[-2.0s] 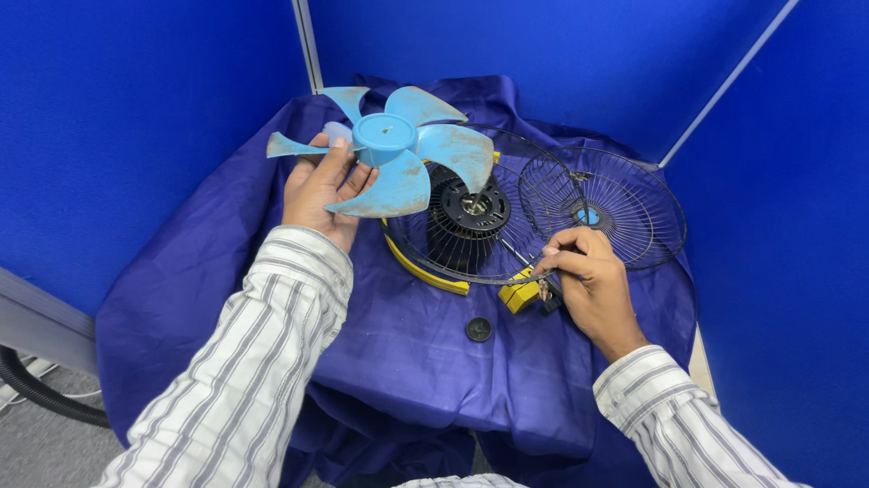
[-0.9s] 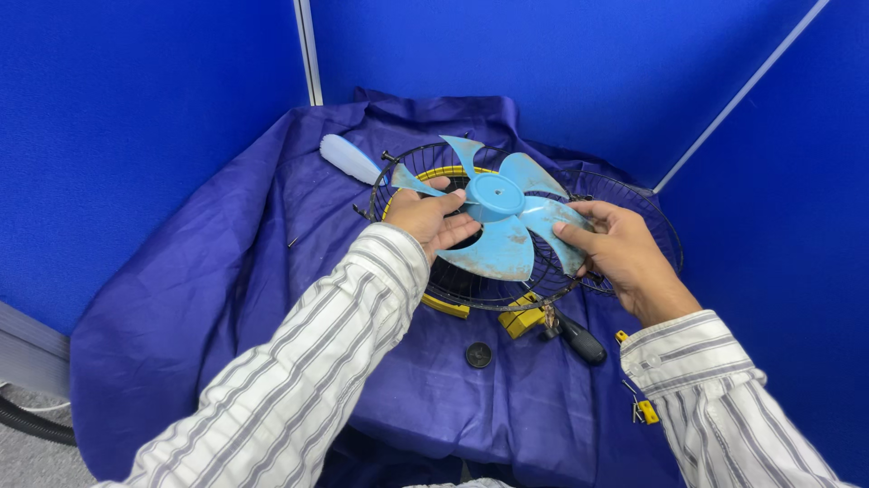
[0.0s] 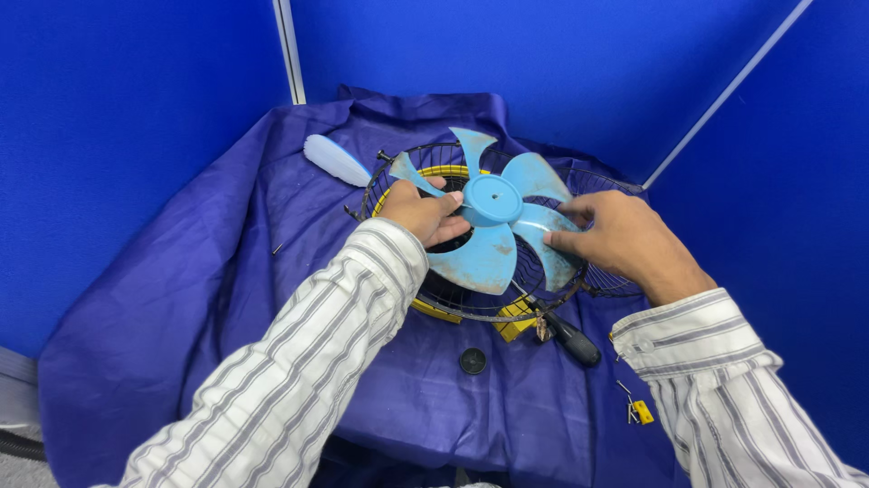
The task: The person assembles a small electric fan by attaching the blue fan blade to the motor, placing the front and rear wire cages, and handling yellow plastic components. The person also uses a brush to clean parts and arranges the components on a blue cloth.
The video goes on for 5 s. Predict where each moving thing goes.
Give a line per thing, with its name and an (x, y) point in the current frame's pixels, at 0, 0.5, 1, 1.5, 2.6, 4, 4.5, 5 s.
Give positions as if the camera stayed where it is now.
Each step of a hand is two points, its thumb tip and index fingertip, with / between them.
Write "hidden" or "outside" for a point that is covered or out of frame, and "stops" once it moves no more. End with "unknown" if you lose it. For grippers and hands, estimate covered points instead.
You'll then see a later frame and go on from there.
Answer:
blue fan blade: (490, 203) (487, 201) (481, 208) (484, 201) (490, 199) (511, 189) (498, 196) (492, 191)
left hand: (455, 196)/(443, 184) (456, 187)/(445, 178) (440, 196)/(437, 188) (440, 176)/(442, 175) (456, 206)/(431, 140) (483, 220)/(479, 206) (472, 225)/(476, 213) (463, 230)/(470, 220)
right hand: (548, 239)/(565, 213) (509, 237)/(483, 170) (482, 234)/(494, 177) (484, 232)/(498, 172) (485, 233)/(502, 182) (516, 220)/(525, 164) (501, 229)/(509, 169) (497, 216)/(499, 165)

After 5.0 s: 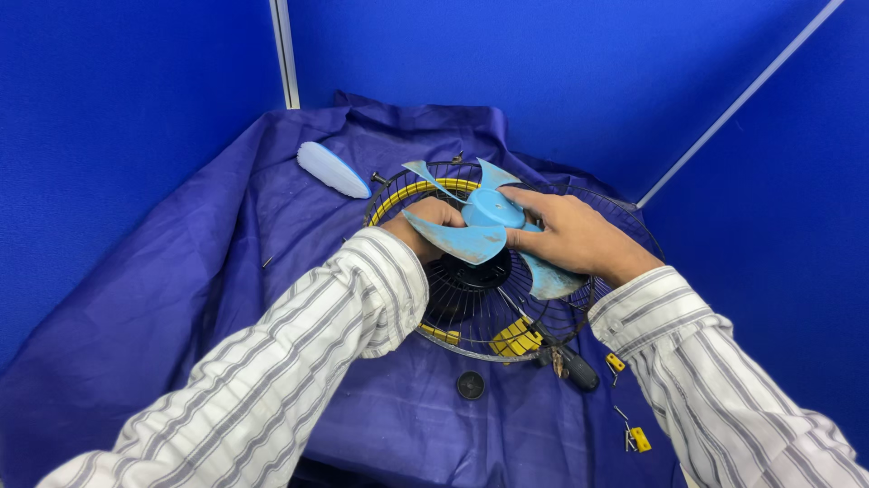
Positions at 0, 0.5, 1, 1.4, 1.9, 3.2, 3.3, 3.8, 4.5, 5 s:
blue fan blade: (493, 213) (482, 219) (479, 201) (470, 193) (480, 195) (476, 211) stops
rear wire cage with motor: (482, 260) (475, 258) (466, 232) (463, 212) (463, 212) (463, 212) (460, 215) (454, 232) (452, 238) (464, 235)
front wire cage with blue badge: (618, 220) (618, 220) (618, 220) (618, 220) (618, 220) (618, 220) (618, 220) (500, 149) (553, 177) (617, 81)
left hand: (462, 251)/(469, 241) (451, 230)/(457, 224) (425, 205)/(435, 193) (434, 182)/(422, 163) (481, 211)/(482, 171) (389, 170)/(386, 134) (387, 185)/(382, 159) (374, 218)/(370, 193) (374, 220)/(377, 200) (389, 211)/(345, 180)
right hand: (499, 239)/(501, 187) (482, 250)/(494, 198) (483, 236)/(489, 171) (484, 231)/(495, 178) (484, 224)/(499, 186) (558, 298)/(563, 269) (571, 291)/(569, 284) (593, 262)/(599, 258) (668, 246)/(656, 238) (735, 164)/(740, 159)

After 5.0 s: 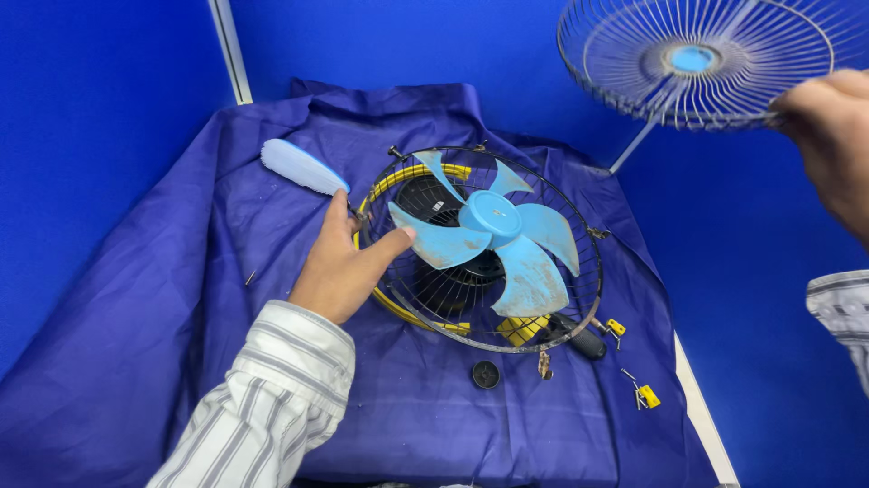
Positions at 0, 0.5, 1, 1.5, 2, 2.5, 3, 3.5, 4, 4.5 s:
front wire cage with blue badge: (698, 57) (602, 44) (540, 166) (519, 204) (514, 217) stops
left hand: (402, 228)/(337, 192) (421, 139)/(408, 114) (396, 195)/(394, 158) (393, 232)/(393, 201) (387, 251)/(369, 220) (384, 261)/(372, 223) (395, 257)/(381, 215) (391, 259)/(376, 228) (381, 254)/(365, 225) (374, 259)/(377, 232)
right hand: (772, 127)/(775, 120) (861, 165)/(831, 185) (676, 231)/(633, 210) (646, 254)/(615, 252) (643, 269)/(636, 257) (638, 276)/(637, 257) (625, 269)/(628, 257) (625, 271)/(625, 250) (627, 280)/(629, 260) (645, 285)/(631, 258)

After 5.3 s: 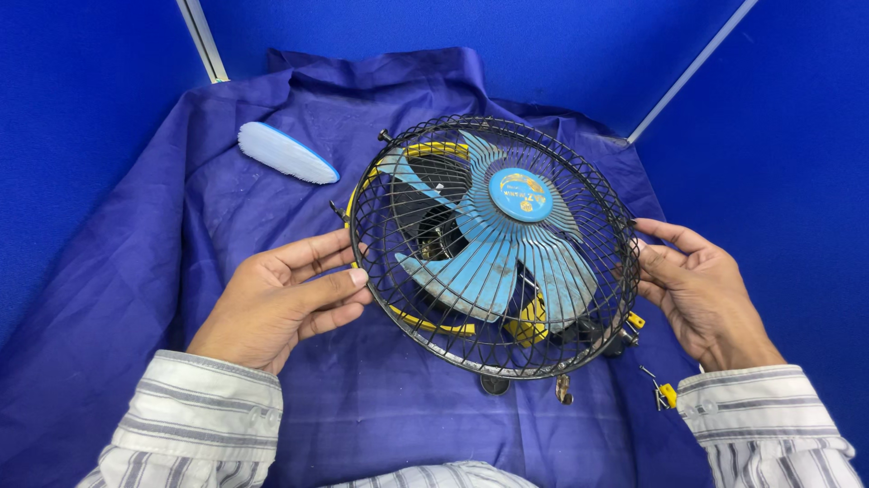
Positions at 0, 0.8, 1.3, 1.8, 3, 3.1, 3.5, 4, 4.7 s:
left hand: (353, 276)/(362, 238) (350, 272)/(360, 233) (353, 274)/(361, 236) (353, 278)/(365, 237) (365, 271)/(338, 200) (364, 273)/(339, 200) (347, 248)/(343, 210) (340, 222)/(357, 215) (333, 206)/(365, 209)
right hand: (643, 245)/(640, 226) (634, 243)/(632, 234) (646, 237)/(616, 220) (643, 246)/(618, 219) (637, 267)/(616, 222) (636, 265)/(616, 222) (639, 267)/(619, 223) (640, 260)/(620, 218) (639, 262)/(613, 217)

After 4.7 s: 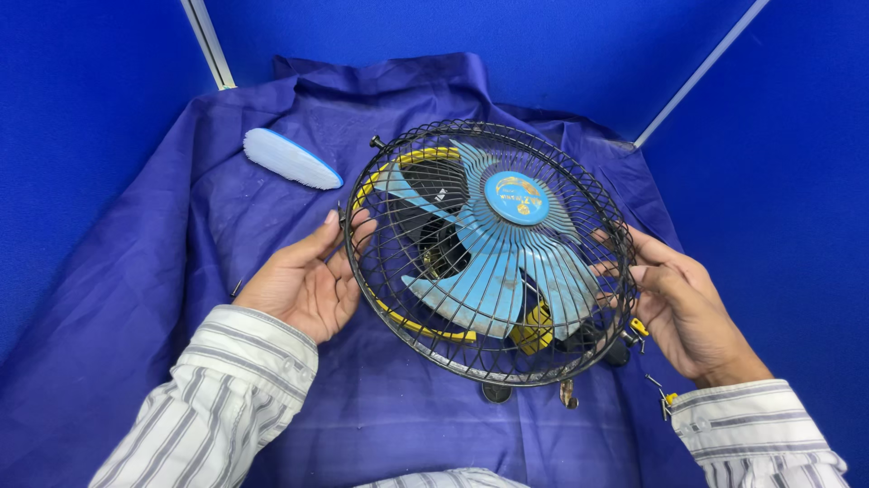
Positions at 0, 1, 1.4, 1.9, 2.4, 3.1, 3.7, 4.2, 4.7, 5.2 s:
blue fan blade: (496, 235) (497, 236) (497, 234) (498, 238) (498, 238) (502, 232) (514, 231) (630, 196) (657, 198) (642, 201)
rear wire cage with motor: (486, 260) (486, 261) (487, 259) (484, 264) (484, 262) (490, 257) (500, 257) (606, 224) (632, 225) (622, 221)
front wire cage with blue badge: (498, 237) (500, 241) (499, 238) (497, 244) (498, 243) (503, 236) (513, 233) (631, 194) (658, 199) (646, 196)
left hand: (328, 216)/(361, 219) (332, 231)/(349, 234) (332, 217)/(354, 226) (340, 231)/(356, 234) (330, 237)/(354, 252) (351, 223)/(428, 233) (336, 221)/(443, 231) (458, 153)/(552, 191) (508, 145)/(571, 193) (384, 217)/(386, 207)
right hand: (634, 270)/(608, 225) (637, 258)/(609, 215) (638, 253)/(604, 214) (634, 259)/(603, 215) (638, 249)/(607, 211) (651, 222)/(568, 235) (658, 235)/(558, 251) (757, 218)/(640, 219) (738, 224)/(637, 225) (720, 309)/(689, 307)

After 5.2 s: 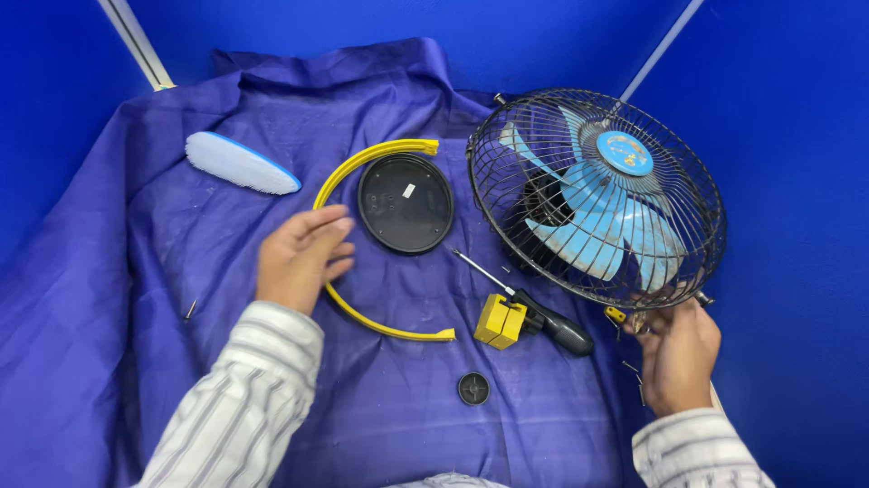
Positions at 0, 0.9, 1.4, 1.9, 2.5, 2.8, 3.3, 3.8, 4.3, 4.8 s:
blue fan blade: (602, 190) (579, 200) stops
rear wire cage with motor: (584, 210) (565, 223) stops
front wire cage with blue badge: (606, 184) (589, 196) stops
curved yellow plastic bracket: (319, 206) (285, 237) (264, 251) (248, 221) (264, 188) (265, 190) (260, 194) (256, 206) (250, 207) (253, 215)
yellow plastic clamp half: (490, 319) (486, 318) (420, 284) (410, 227) (346, 206) (344, 207) (340, 203) (345, 210) (340, 215) (348, 220)
yellow plastic clamp half: (511, 324) (507, 338) (431, 315) (394, 289) (339, 252) (336, 255) (341, 256) (343, 264) (329, 273) (351, 277)
left hand: (340, 223)/(343, 211) (375, 311)/(377, 299) (383, 288)/(382, 262) (389, 261)/(374, 185) (345, 241)/(340, 189) (337, 237)/(335, 195) (331, 222)/(339, 193) (334, 231)/(349, 205) (333, 239)/(341, 197) (320, 227)/(347, 204)
right hand: (681, 290)/(652, 290) (481, 353)/(501, 297) (420, 295)/(420, 277) (392, 232)/(396, 215) (355, 235)/(356, 195) (361, 250)/(364, 199) (372, 253)/(372, 202) (379, 256)/(374, 215) (345, 282)/(355, 224) (376, 286)/(361, 233)

